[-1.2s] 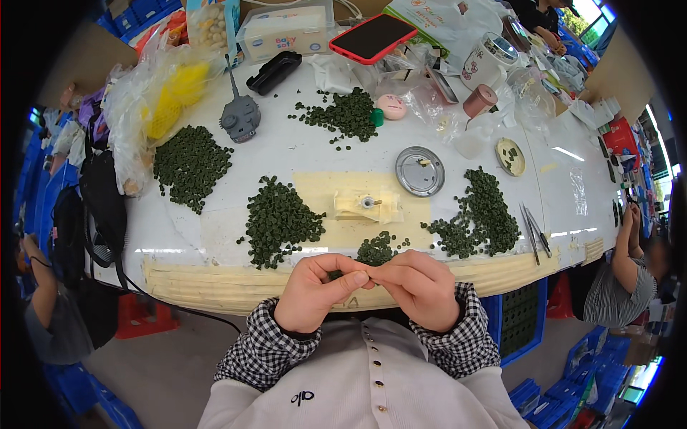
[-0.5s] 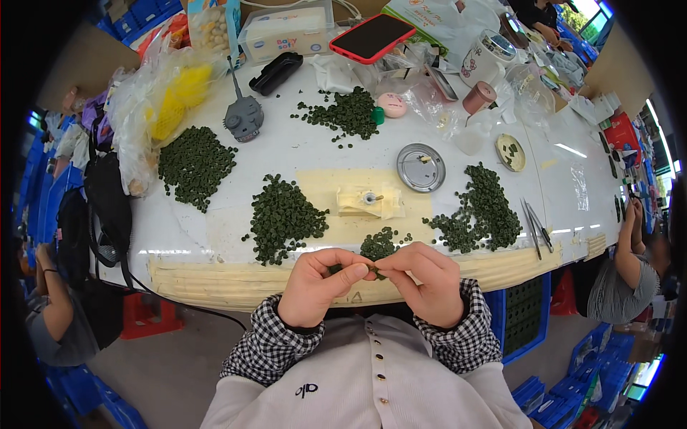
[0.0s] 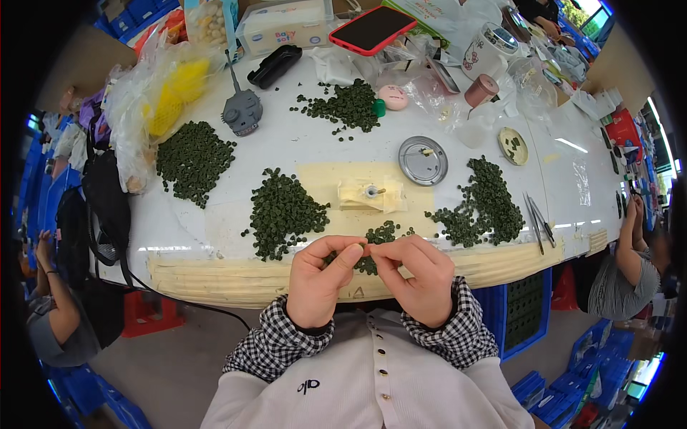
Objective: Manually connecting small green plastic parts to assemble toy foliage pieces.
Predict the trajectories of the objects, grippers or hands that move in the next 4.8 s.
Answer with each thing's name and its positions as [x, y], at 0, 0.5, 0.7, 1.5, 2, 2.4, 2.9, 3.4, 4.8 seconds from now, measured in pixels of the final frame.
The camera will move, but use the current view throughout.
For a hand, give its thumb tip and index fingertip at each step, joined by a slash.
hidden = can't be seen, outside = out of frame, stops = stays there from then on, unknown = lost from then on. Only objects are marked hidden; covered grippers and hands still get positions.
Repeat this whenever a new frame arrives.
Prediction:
small green plastic piece: [365, 248] [364, 246] [362, 243] [369, 247] [373, 257] [371, 256] [373, 255] [371, 255] [391, 253]
left hand: [354, 251]/[361, 241] [353, 251]/[360, 242] [351, 248]/[358, 241] [362, 258]/[364, 248] [362, 259]/[370, 252] [361, 262]/[372, 255] [365, 266]/[371, 256] [362, 261]/[367, 253] [348, 253]/[366, 241]
right hand: [384, 255]/[381, 247] [384, 254]/[381, 243] [384, 252]/[380, 242] [382, 252]/[381, 244] [386, 262]/[383, 251] [386, 262]/[385, 251] [387, 260]/[382, 251] [385, 258]/[380, 249] [399, 257]/[395, 246]

